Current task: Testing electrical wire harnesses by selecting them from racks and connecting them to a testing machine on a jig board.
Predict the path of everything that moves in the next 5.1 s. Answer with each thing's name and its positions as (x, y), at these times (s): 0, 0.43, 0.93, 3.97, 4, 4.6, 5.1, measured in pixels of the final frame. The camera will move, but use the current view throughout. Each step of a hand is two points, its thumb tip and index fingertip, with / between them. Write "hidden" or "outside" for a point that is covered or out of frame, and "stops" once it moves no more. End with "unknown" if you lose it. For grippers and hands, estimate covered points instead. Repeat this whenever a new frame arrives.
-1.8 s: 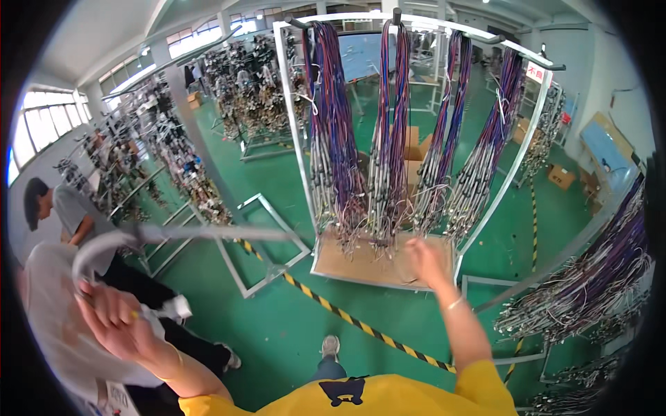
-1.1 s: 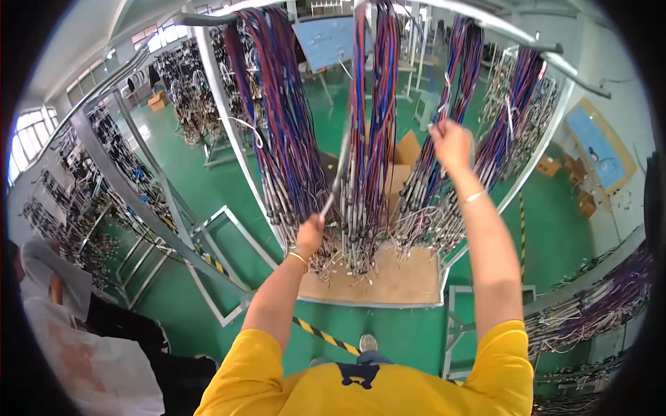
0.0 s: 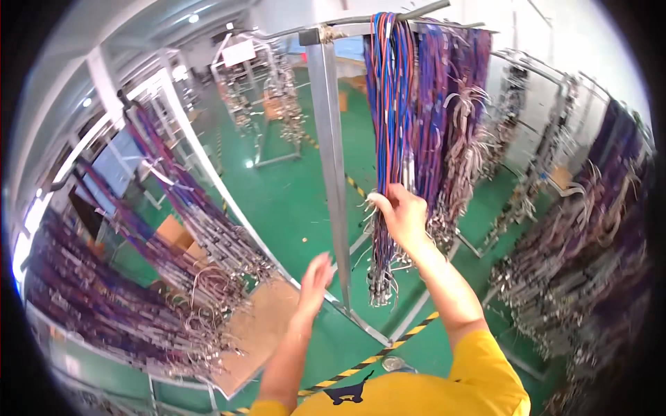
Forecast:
multicolored wire harness with gray sleeve: hidden (368, 105) (393, 71) hidden hidden hidden hidden
left hand: (327, 273)/(326, 262) (364, 144)/(362, 134) outside unknown
right hand: (374, 194)/(385, 193) (401, 81)/(406, 83) outside unknown

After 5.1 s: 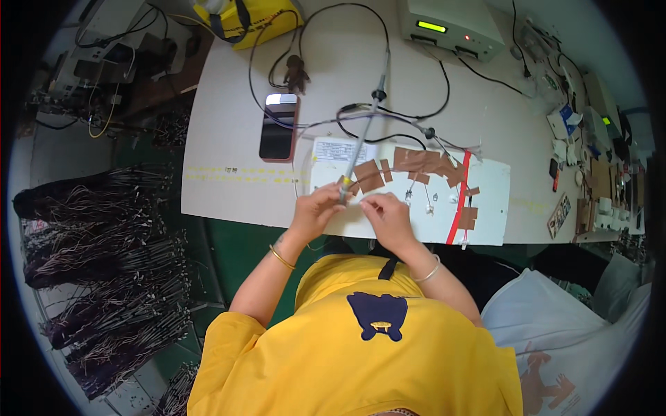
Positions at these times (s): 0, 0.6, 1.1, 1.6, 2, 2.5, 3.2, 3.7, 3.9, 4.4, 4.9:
left hand: (341, 205)/(344, 195) (284, 173)/(289, 185) (409, 175)/(410, 180) (402, 247)/(404, 241) (403, 237)/(409, 230) (402, 206)/(403, 202) (397, 209)/(403, 209) (394, 209)/(401, 209) (394, 208)/(401, 208) (391, 206)/(396, 206) (389, 205)/(395, 204)
right hand: (366, 206)/(367, 205) (344, 245)/(345, 227) (423, 215)/(417, 223) (407, 240)/(408, 240) (417, 230)/(416, 230) (441, 217)/(446, 216) (433, 214)/(429, 210) (467, 170)/(470, 157) (471, 159)/(475, 153) (459, 271)/(456, 269) (450, 256)/(452, 261)

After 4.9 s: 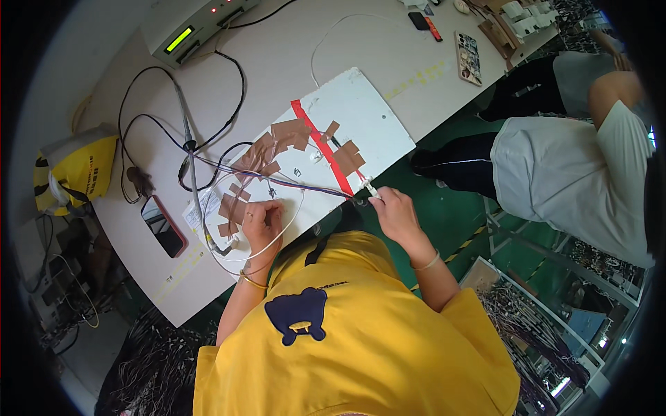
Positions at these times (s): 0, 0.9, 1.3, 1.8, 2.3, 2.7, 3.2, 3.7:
multicolored wire harness with gray sleeve: (190, 147) (189, 148) (189, 149) (190, 148) (189, 148) (191, 147) (182, 153) (268, 280)
left hand: (275, 211)/(276, 209) (274, 209)/(275, 207) (277, 209)/(277, 207) (284, 208)/(282, 206) (282, 208)/(280, 208) (306, 196)/(306, 187) (242, 268)/(241, 253) (257, 387)/(264, 372)
right hand: (373, 200)/(380, 201) (393, 194)/(387, 199) (402, 180)/(404, 169) (336, 150)/(333, 147) (350, 154)/(351, 155) (376, 212)/(388, 212) (579, 240)/(569, 245) outside

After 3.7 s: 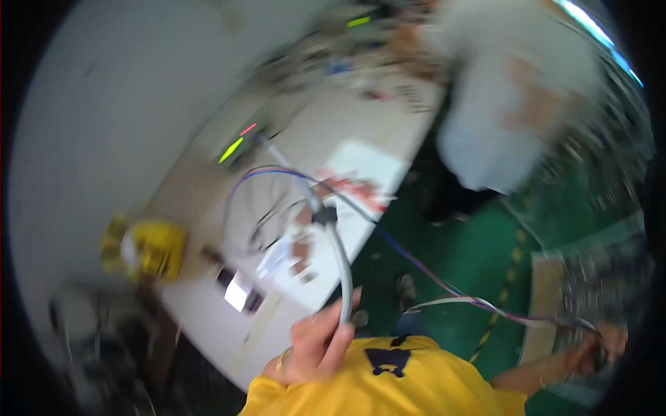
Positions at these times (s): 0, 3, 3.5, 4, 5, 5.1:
multicolored wire harness with gray sleeve: hidden hidden (574, 366) (470, 242) (199, 228) (200, 236)

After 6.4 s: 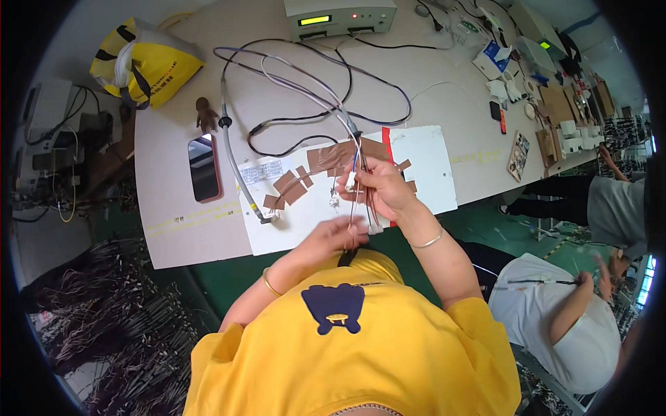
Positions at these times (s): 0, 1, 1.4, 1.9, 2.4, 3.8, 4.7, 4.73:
multicolored wire harness with gray sleeve: (297, 88) (295, 105) (296, 107) (296, 108) (288, 112) (265, 139) (273, 149) (272, 147)
left hand: (356, 226)/(364, 221) (339, 231)/(339, 222) (337, 208)/(336, 204) (336, 208)/(338, 206) (332, 207)/(335, 205) (325, 210)/(327, 192) outside outside
right hand: (358, 169)/(349, 171) (356, 223)/(355, 221) (364, 203)/(367, 201) (371, 203)/(372, 186) (458, 217)/(443, 212) (420, 249)/(421, 248) (421, 215)/(424, 221) (417, 219)/(418, 227)

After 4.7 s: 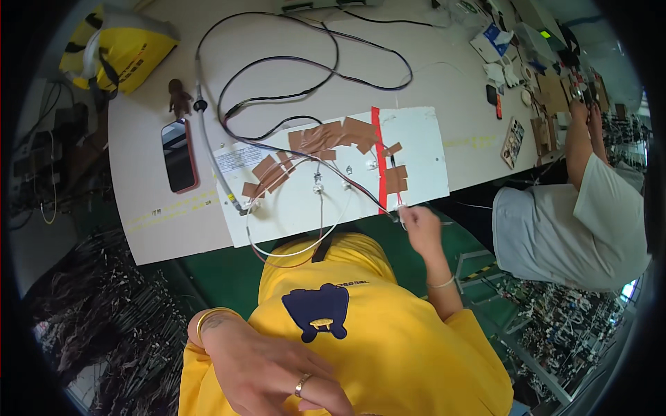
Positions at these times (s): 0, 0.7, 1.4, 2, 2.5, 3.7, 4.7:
multicolored wire harness with gray sleeve: (250, 130) (234, 110) (556, 389) outside outside hidden hidden
left hand: outside (144, 220)/(135, 200) (194, 267)/(226, 195) outside outside (409, 368)/(412, 367) outside
right hand: (405, 206)/(407, 214) (318, 222)/(310, 203) outside outside outside outside outside

